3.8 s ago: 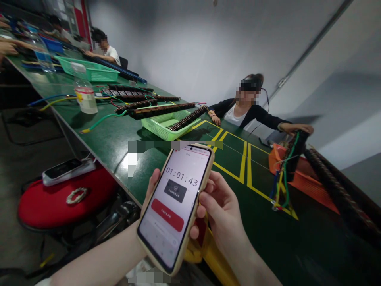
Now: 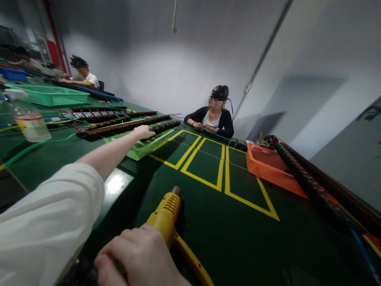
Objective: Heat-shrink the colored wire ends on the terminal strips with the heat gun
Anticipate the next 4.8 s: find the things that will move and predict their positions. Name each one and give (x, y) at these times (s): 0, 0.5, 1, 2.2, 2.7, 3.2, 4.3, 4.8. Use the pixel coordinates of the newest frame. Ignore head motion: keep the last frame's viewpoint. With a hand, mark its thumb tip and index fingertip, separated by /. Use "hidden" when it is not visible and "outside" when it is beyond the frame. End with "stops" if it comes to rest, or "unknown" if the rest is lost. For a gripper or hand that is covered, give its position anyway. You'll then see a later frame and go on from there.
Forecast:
yellow heat gun: (163, 225) (164, 228) (160, 232) hidden hidden outside outside outside
dark terminal strip with colored wires: (156, 129) (168, 141) (157, 173) (139, 170) (130, 171) (139, 167) (142, 166) (139, 164)
left hand: (157, 135)/(148, 134) (151, 142)/(154, 131) (121, 168)/(131, 157) (201, 192)/(207, 191) (194, 193)/(197, 191) (196, 198)/(199, 198) (190, 192)/(193, 191) (193, 186)/(194, 185)

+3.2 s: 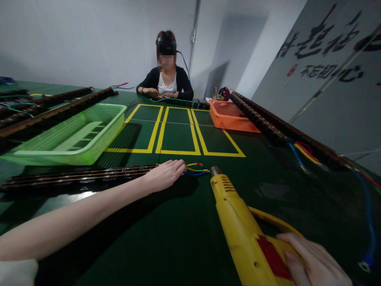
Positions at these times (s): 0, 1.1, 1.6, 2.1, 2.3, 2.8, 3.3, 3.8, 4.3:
yellow heat gun: (244, 234) (255, 250) (250, 254) (191, 235) (179, 238) (192, 230) (227, 239) (189, 233) (177, 235)
left hand: (182, 174)/(185, 171) (175, 171)/(177, 168) (176, 163)/(176, 162) (174, 169)/(178, 163) (175, 170)/(178, 163) (173, 169)/(178, 163) (172, 168)/(176, 161) (172, 168)/(173, 164) (171, 167)/(173, 163)
right hand: (283, 250)/(279, 239) (306, 271)/(292, 260) outside/(268, 232) outside/(205, 212) outside/(190, 213) outside/(200, 207) outside/(239, 212) outside/(196, 202) outside/(183, 206)

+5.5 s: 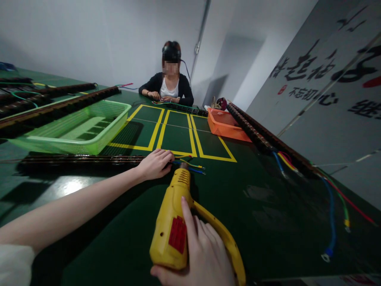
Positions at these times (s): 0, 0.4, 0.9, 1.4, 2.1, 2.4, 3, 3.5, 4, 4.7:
yellow heat gun: (174, 219) (164, 219) (196, 226) (210, 229) (167, 215) (171, 217) (206, 228) (211, 229) (166, 221) (191, 227)
right hand: (155, 273)/(186, 197) (138, 283)/(175, 198) outside/(206, 202) (208, 285)/(223, 206) (152, 276)/(176, 194) (158, 283)/(179, 197) outside/(215, 206) (205, 276)/(222, 206) (152, 283)/(177, 199) outside/(200, 206)

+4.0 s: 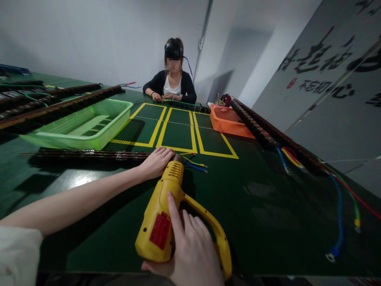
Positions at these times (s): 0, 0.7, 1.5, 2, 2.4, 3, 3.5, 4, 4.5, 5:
yellow heat gun: (162, 213) (186, 220) (189, 220) (162, 207) (166, 215) (196, 226) (191, 225) (162, 213) (178, 219) (196, 229)
right hand: (146, 269)/(173, 192) (179, 281)/(195, 199) (179, 263)/(202, 197) (143, 252)/(173, 188) (150, 265)/(178, 193) (189, 279)/(208, 203) (183, 267)/(208, 202) (146, 263)/(175, 192) (166, 275)/(190, 197) (188, 280)/(210, 205)

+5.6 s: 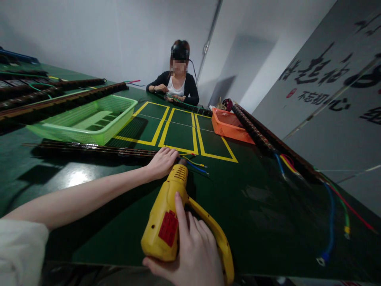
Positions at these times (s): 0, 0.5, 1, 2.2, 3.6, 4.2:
yellow heat gun: (167, 214) (171, 215) (195, 226) (167, 212) (168, 211) (188, 223)
right hand: (149, 259)/(182, 194) (154, 264)/(185, 193) (185, 273)/(210, 206) (150, 259)/(182, 192) (152, 256)/(182, 190) (177, 277)/(203, 202)

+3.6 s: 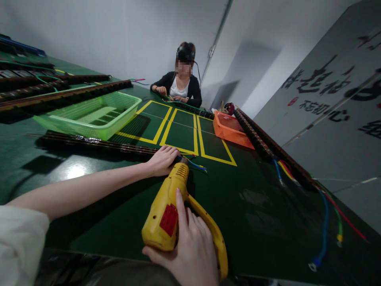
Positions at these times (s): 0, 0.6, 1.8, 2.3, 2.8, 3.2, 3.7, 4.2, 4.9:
yellow heat gun: (167, 207) (185, 220) (165, 207) (181, 219) (197, 228) (175, 214) (162, 209) (193, 225) (175, 211)
left hand: (176, 164)/(179, 158) (175, 164)/(179, 158) (177, 162)/(180, 157) (170, 162)/(180, 158) (172, 161)/(180, 158) (182, 151)/(180, 159) (183, 150)/(179, 159) (176, 150)/(178, 158) (177, 151)/(179, 158)
right hand: (148, 250)/(181, 188) (172, 272)/(201, 201) (144, 253)/(179, 187) (168, 270)/(196, 199) (186, 271)/(213, 207) (158, 258)/(189, 193) (143, 257)/(177, 190) (180, 274)/(207, 206) (157, 253)/(189, 192)

